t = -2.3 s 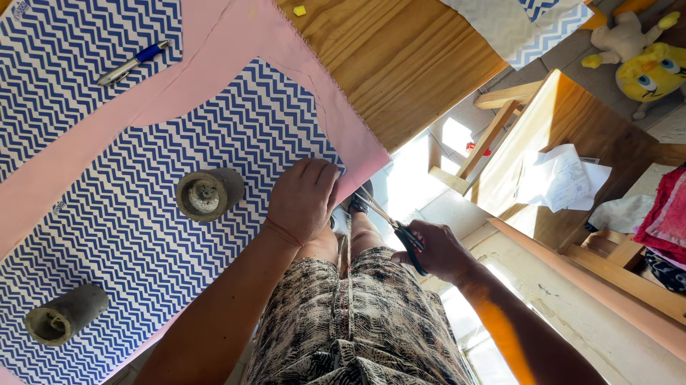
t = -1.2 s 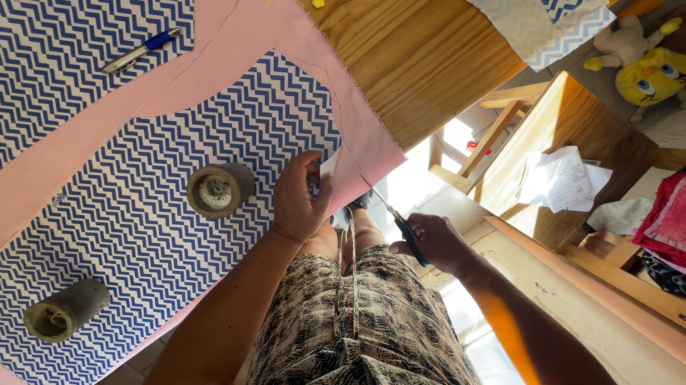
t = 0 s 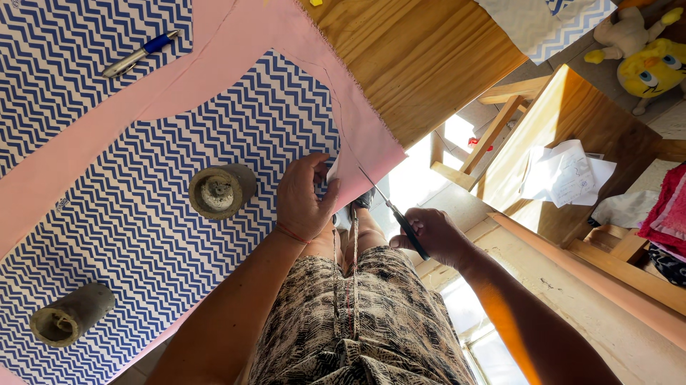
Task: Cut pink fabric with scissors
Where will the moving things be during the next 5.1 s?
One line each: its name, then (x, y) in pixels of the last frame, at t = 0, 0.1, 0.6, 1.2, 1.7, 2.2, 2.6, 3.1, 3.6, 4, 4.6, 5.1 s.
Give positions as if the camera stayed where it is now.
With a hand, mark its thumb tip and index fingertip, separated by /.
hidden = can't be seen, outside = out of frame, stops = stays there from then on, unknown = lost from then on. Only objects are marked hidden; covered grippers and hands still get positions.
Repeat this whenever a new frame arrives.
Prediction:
black-handled scissors: (397, 215) (396, 214) (394, 215) (392, 212) (389, 209) (384, 203) (380, 200) (372, 196) (367, 193) (365, 189) (366, 194) (366, 198)
left hand: (335, 179)/(326, 156) (334, 179)/(326, 156) (334, 179)/(325, 157) (336, 181)/(330, 160) (337, 180)/(331, 162) (337, 181)/(334, 164) (337, 181)/(333, 167) (337, 182)/(331, 172) (333, 181)/(327, 178) (318, 179)/(319, 177) (321, 181)/(318, 173) (329, 182)/(332, 166)
right hand: (392, 241)/(403, 233) (394, 241)/(404, 233) (393, 243)/(407, 236) (392, 247)/(407, 236) (388, 236)/(400, 233) (373, 228)/(394, 229) (375, 227)/(387, 223) (372, 225)/(377, 227) (367, 223)/(370, 228) (351, 218)/(373, 225) (354, 223)/(364, 225) (352, 220)/(365, 226)

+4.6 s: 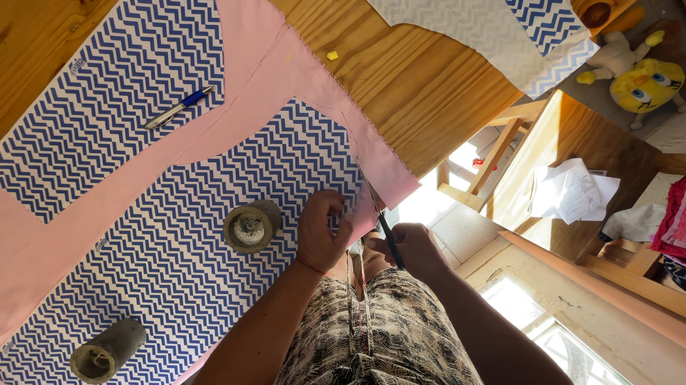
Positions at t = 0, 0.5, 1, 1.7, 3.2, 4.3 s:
black-handled scissors: (384, 222) (385, 226) (392, 229) (386, 218) (368, 232) (387, 59)
wide concrete cylinder weight: (252, 227) (252, 227) (252, 227) (252, 227) (252, 227) (369, 93)
large blue chevron pattern piece: (191, 261) (192, 263) (190, 260) (188, 263) (190, 277) (190, 277)
left hand: (345, 214)/(342, 206) (351, 214)/(353, 198) (365, 223)/(354, 206) (342, 217)/(333, 220) (233, 289)/(238, 287) (277, 295)/(237, 259)
right hand: (375, 250)/(384, 252) (373, 248)/(386, 253) (373, 245)/(392, 253) (373, 247)/(391, 255) (349, 267)/(362, 208) (362, 113)/(401, 64)

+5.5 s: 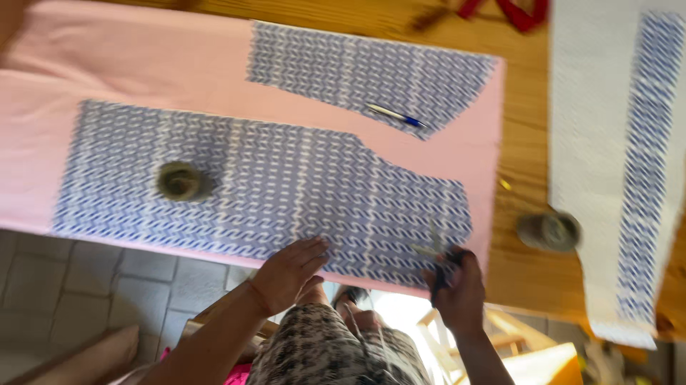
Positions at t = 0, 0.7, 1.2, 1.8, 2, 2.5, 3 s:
black-handled scissors: (442, 260) (405, 237) (442, 257) (500, 284) (504, 287) (474, 261) (393, 261)
tall concrete cylinder weight: (183, 181) (204, 171) (326, 65) (341, 51) (342, 63) stops
left hand: (322, 278)/(329, 257) (214, 185)/(174, 151) (332, 81)/(313, 36) (356, 73)/(328, 8) (360, 186)/(380, 127) (348, 272)/(368, 235) (356, 262)/(366, 239)
right hand: (427, 274)/(451, 254) (392, 251)/(418, 225) (421, 262)/(455, 251) (472, 283)/(507, 287) (470, 287)/(502, 290) (457, 281)/(481, 279) (395, 280)/(411, 258)

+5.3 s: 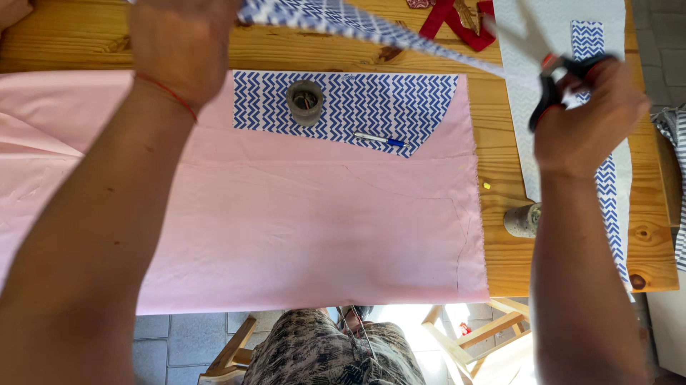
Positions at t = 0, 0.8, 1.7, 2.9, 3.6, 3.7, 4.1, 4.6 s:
black-handled scissors: (551, 70) (454, 131) (429, 232) (462, 294) (471, 343) (472, 348) (468, 347) (475, 350)
tall concrete cylinder weight: (304, 102) (304, 102) (307, 97) (296, 69) (322, 93) stops
large blue chevron pattern piece: (343, 21) (350, 67) (344, 95) stops
left hand: (230, 13)/(241, 15) (297, 73)/(302, 66) (325, 116)/(288, 58) (312, 85)/(284, 30) (392, 284)/(424, 246) (404, 298)/(437, 257) (420, 305)/(451, 263) (426, 304)/(453, 265)
right hand: (559, 79)/(574, 76) (465, 150)/(477, 138) (428, 235)/(438, 227) (430, 296)/(452, 283) (455, 365)/(469, 369) (458, 369)/(471, 376) (457, 369)/(466, 377) (466, 371)/(476, 384)

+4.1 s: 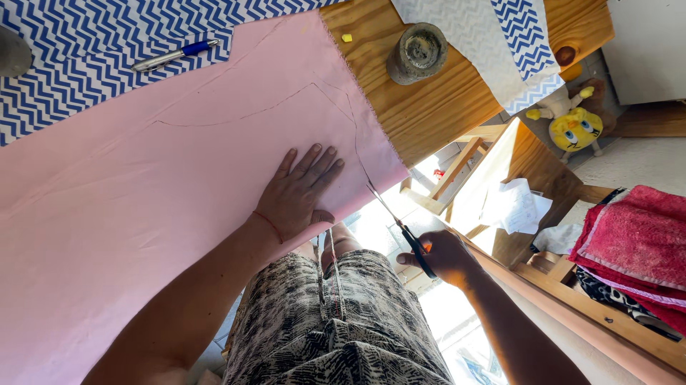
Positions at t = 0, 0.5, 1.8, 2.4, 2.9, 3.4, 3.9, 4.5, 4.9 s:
black-handled scissors: (404, 230) (409, 231) (384, 215) (383, 214) (380, 212) (377, 208) (371, 201) (363, 198) (360, 197)
left hand: (333, 224)/(342, 164) (336, 222)/(344, 165) (338, 219)/(351, 173) (336, 218)/(350, 177) (337, 218)/(351, 175) (337, 218)/(351, 175) (338, 217)/(351, 176) (336, 221)/(345, 170) (335, 220)/(343, 170)
right hand: (398, 259)/(413, 256) (403, 260)/(422, 259) (374, 240)/(388, 242) (372, 242)/(386, 245) (367, 243)/(384, 249) (363, 235)/(381, 244) (356, 225)/(375, 239) (342, 221)/(359, 237) (338, 219)/(352, 236)

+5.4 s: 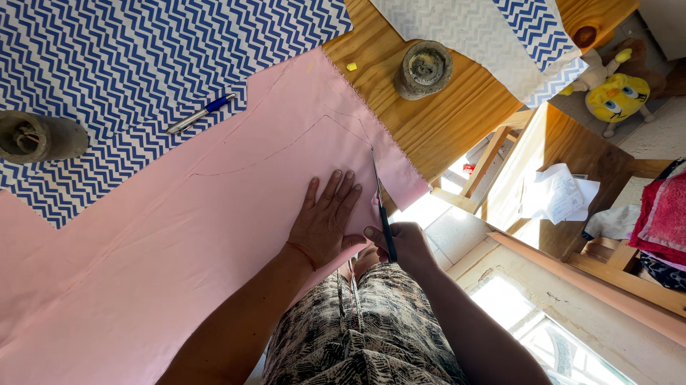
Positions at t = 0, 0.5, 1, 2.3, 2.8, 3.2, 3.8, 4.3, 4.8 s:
black-handled scissors: (383, 210) (381, 207) (381, 204) (385, 196) (413, 189) (421, 168) (412, 165) stops
right hand: (363, 231)/(376, 247) (359, 227)/(372, 244) (361, 223)/(374, 242) (365, 217)/(380, 234) (404, 219)/(436, 221) (431, 202)/(454, 195) (420, 196)/(442, 195) (415, 198)/(438, 199) (414, 199)/(436, 201)

